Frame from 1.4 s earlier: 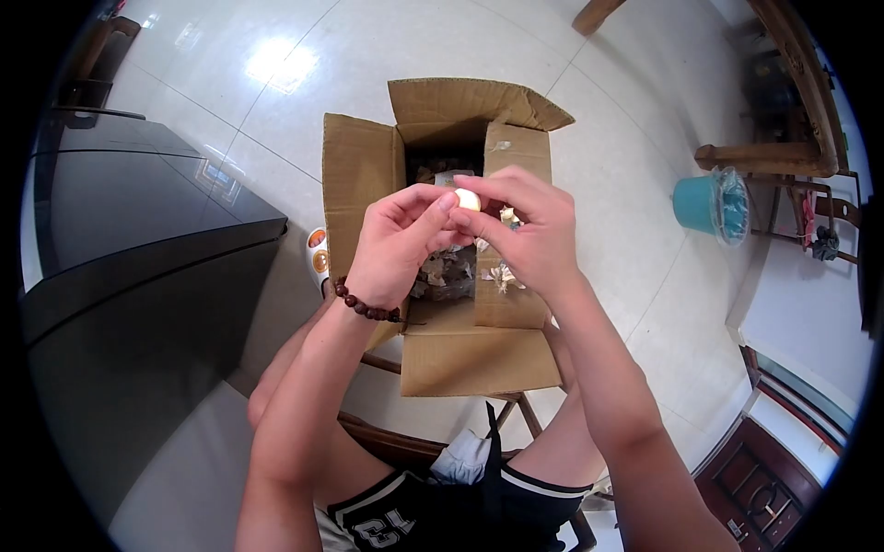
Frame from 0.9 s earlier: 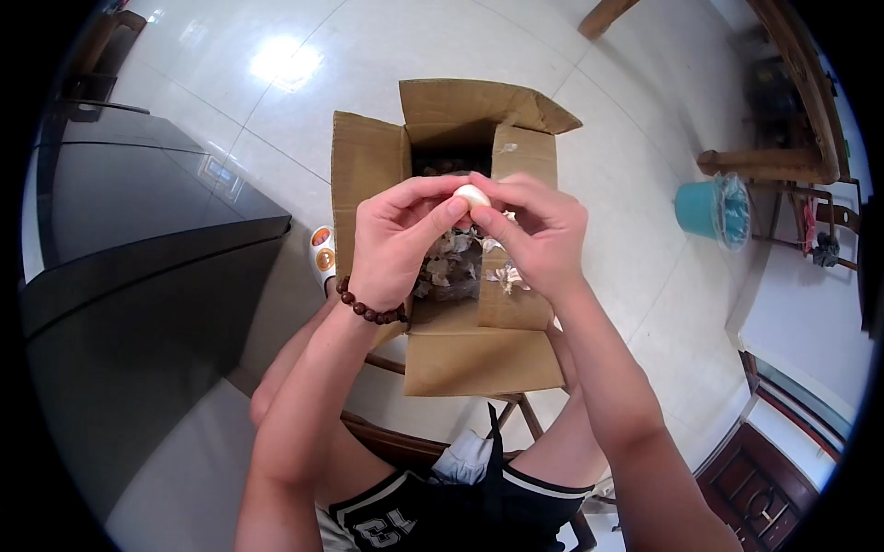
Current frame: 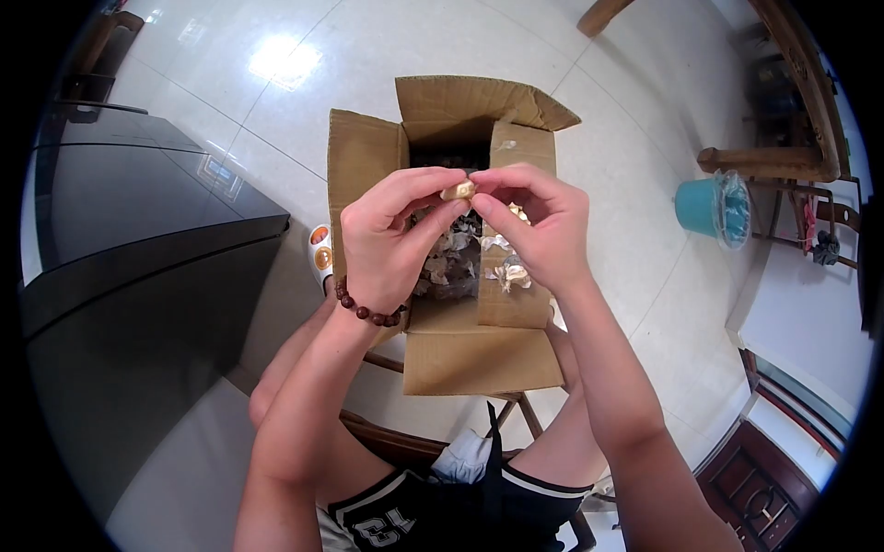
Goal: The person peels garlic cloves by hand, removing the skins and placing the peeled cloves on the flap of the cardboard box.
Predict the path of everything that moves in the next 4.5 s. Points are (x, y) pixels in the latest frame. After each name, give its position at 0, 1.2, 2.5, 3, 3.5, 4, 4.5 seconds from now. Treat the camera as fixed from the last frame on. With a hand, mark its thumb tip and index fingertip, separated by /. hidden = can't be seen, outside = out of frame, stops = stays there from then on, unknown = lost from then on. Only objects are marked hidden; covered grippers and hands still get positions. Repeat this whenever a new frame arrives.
large pale garlic clove: (463, 189) (475, 203) (465, 197) (466, 195) (463, 190) stops
left hand: (454, 205)/(458, 170) (462, 209)/(482, 185) (445, 195)/(465, 177) (451, 193)/(464, 178) (447, 190)/(460, 175) (444, 189)/(453, 180) (443, 193)/(450, 178)
right hand: (478, 200)/(474, 185) (494, 211)/(493, 195) (487, 205)/(484, 193) (484, 196)/(484, 193) (477, 196)/(483, 192) stops

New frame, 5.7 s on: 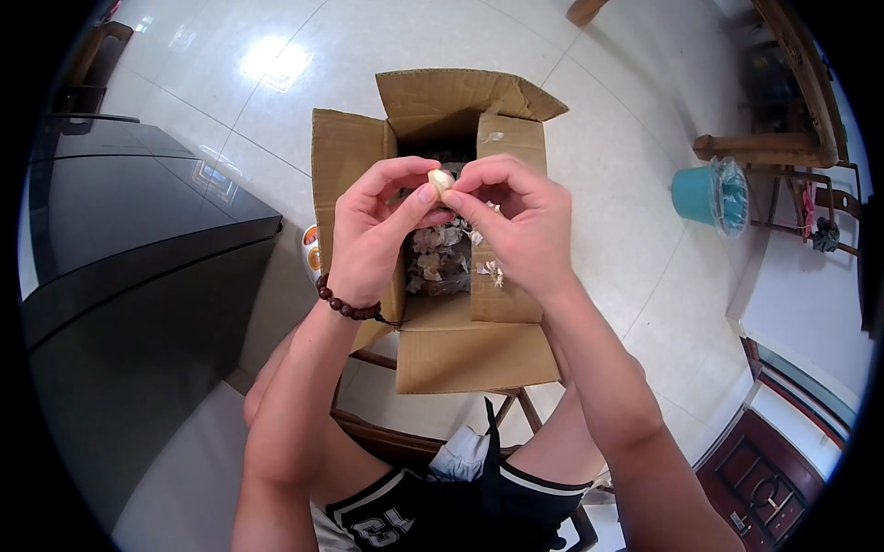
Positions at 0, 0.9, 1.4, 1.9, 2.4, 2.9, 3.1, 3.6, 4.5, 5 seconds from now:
large pale garlic clove: (439, 181) (444, 190) (443, 185) (435, 203) (451, 356) outside outside (413, 403) (468, 410) (450, 426)
left hand: (429, 189)/(435, 165) (428, 194)/(430, 181) (424, 195)/(430, 175) (431, 222)/(432, 185) (426, 365)/(435, 322) outside outside (399, 402)/(412, 373) (450, 419)/(450, 404) (437, 426)/(436, 408)
right hand: (452, 194)/(458, 186) (448, 208)/(450, 191) (437, 192)/(443, 184) (439, 206)/(451, 217) (463, 342)/(461, 339) outside outside (451, 350)/(467, 339) (452, 417)/(463, 402) (447, 437)/(450, 425)

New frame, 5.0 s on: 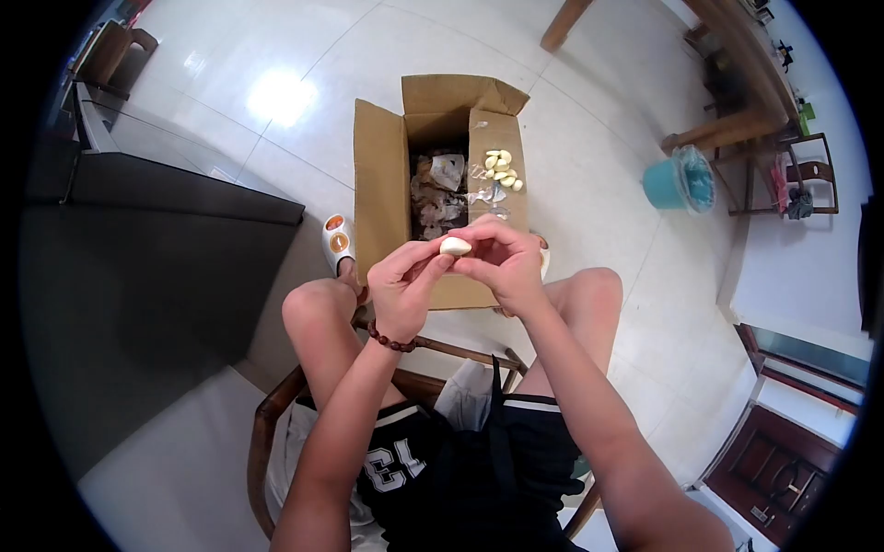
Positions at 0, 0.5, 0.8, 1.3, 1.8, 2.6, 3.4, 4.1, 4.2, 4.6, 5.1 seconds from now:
large pale garlic clove: (456, 247) (457, 263) (456, 260) (455, 261) (457, 288) (461, 222) (464, 211) (461, 210) (460, 208) (455, 202) (451, 199)
left hand: (446, 257)/(445, 238) (446, 274)/(447, 254) (448, 274)/(447, 250) (443, 270)/(441, 246) (446, 291)/(443, 269) (453, 231)/(450, 207) (452, 218)/(457, 200) (447, 223)/(449, 201) (449, 222)/(448, 200) (451, 216)/(447, 192) (446, 211)/(443, 187)
right hand: (454, 248)/(456, 239) (451, 274)/(462, 264) (450, 270)/(456, 259) (452, 273)/(455, 250) (451, 304)/(463, 285) (461, 225)/(471, 215) (476, 214)/(478, 200) (475, 210)/(479, 197) (476, 209)/(480, 196) (471, 205)/(474, 193) (479, 205)/(475, 184)

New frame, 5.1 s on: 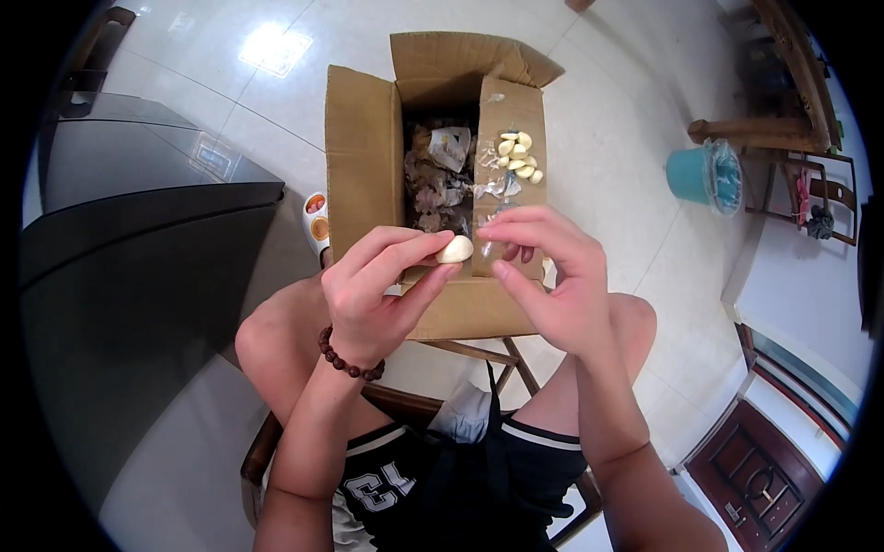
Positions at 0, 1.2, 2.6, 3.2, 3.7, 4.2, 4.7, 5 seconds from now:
large pale garlic clove: (456, 250) (457, 253) (433, 218) (544, 192) (530, 194) stops
papery garlic bulb remnant: (508, 220) (508, 220) (508, 220) (508, 220) (508, 220) (467, 194) (415, 191) (418, 213)
small slim garlic clove: hidden hidden hidden hidden hidden hidden (432, 185) (461, 183)
left hand: (446, 264)/(443, 234) (447, 259)/(452, 231) (417, 222)/(428, 209) (471, 223)/(459, 217) (481, 255)/(465, 247) (475, 209)/(457, 181) (406, 179)/(424, 163) (412, 162)/(424, 183)
right hand: (497, 263)/(494, 235) (476, 261)/(468, 238) (480, 264)/(471, 236) (543, 197)/(551, 197) (528, 209)/(536, 195) (476, 197)/(474, 190) (430, 194)/(424, 184) (454, 195)/(450, 182)

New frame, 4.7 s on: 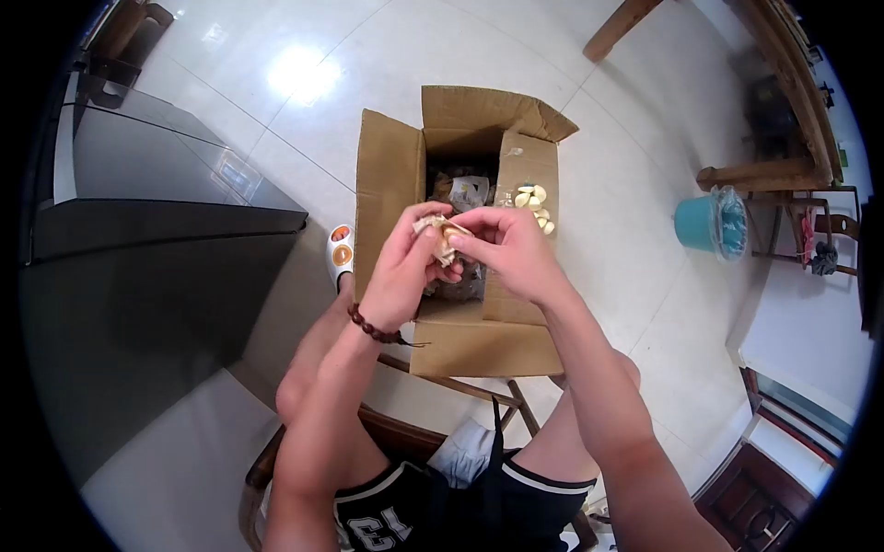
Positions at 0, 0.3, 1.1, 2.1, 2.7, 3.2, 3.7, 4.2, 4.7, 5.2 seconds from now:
papery garlic bulb remnant: (438, 237) (442, 258) hidden hidden hidden hidden hidden (436, 228) (432, 221) (433, 221)
small slim garlic clove: (454, 233) (480, 233) (464, 214) hidden hidden hidden (481, 214) (487, 205) (477, 209) (477, 212)
left hand: (431, 226)/(448, 213) (439, 212)/(448, 232) (460, 216)/(455, 233) (467, 212)/(459, 237) (452, 199)/(463, 239) (454, 206)/(463, 249) (478, 219)/(477, 235) (471, 217)/(468, 219) (471, 217)/(471, 208) (472, 216)/(471, 205)
right hand: (452, 242)/(447, 232) (474, 244)/(471, 232) (471, 213)/(471, 220) (472, 207)/(471, 237) (465, 213)/(471, 232) (462, 225)/(472, 239) (492, 196)/(492, 227) (497, 194)/(490, 215) (487, 203)/(476, 215) (491, 198)/(482, 217)

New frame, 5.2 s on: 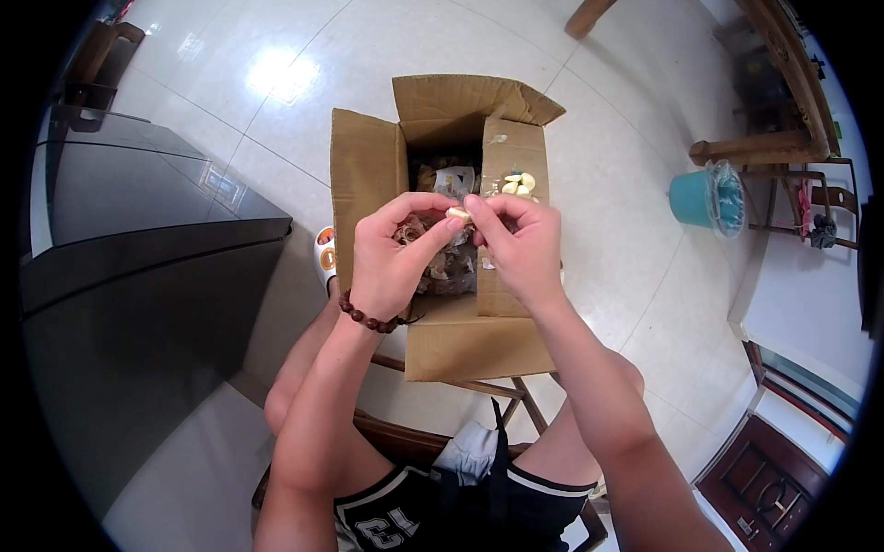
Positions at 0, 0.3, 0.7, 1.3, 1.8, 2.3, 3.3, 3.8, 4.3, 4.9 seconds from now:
papery garlic bulb remnant: (409, 230) (412, 235) (413, 235) (412, 234) (415, 257) (414, 266) (401, 232) (410, 234) (406, 230) (416, 242)
left hand: (452, 219)/(451, 206) (458, 223)/(456, 213) (451, 218)/(454, 201) (449, 212)/(457, 190) (434, 208)/(447, 194) (438, 215)/(451, 209) (445, 216)/(451, 203) (456, 225)/(461, 210) (450, 224)/(451, 204) (459, 226)/(455, 208)
right hand: (472, 198)/(465, 219) (472, 197)/(472, 230) (476, 197)/(473, 223) (472, 198)/(471, 207) (461, 220)/(458, 185) (463, 230)/(459, 211) (465, 225)/(461, 199) (474, 209)/(471, 206) (468, 216)/(462, 207) (477, 214)/(473, 206)

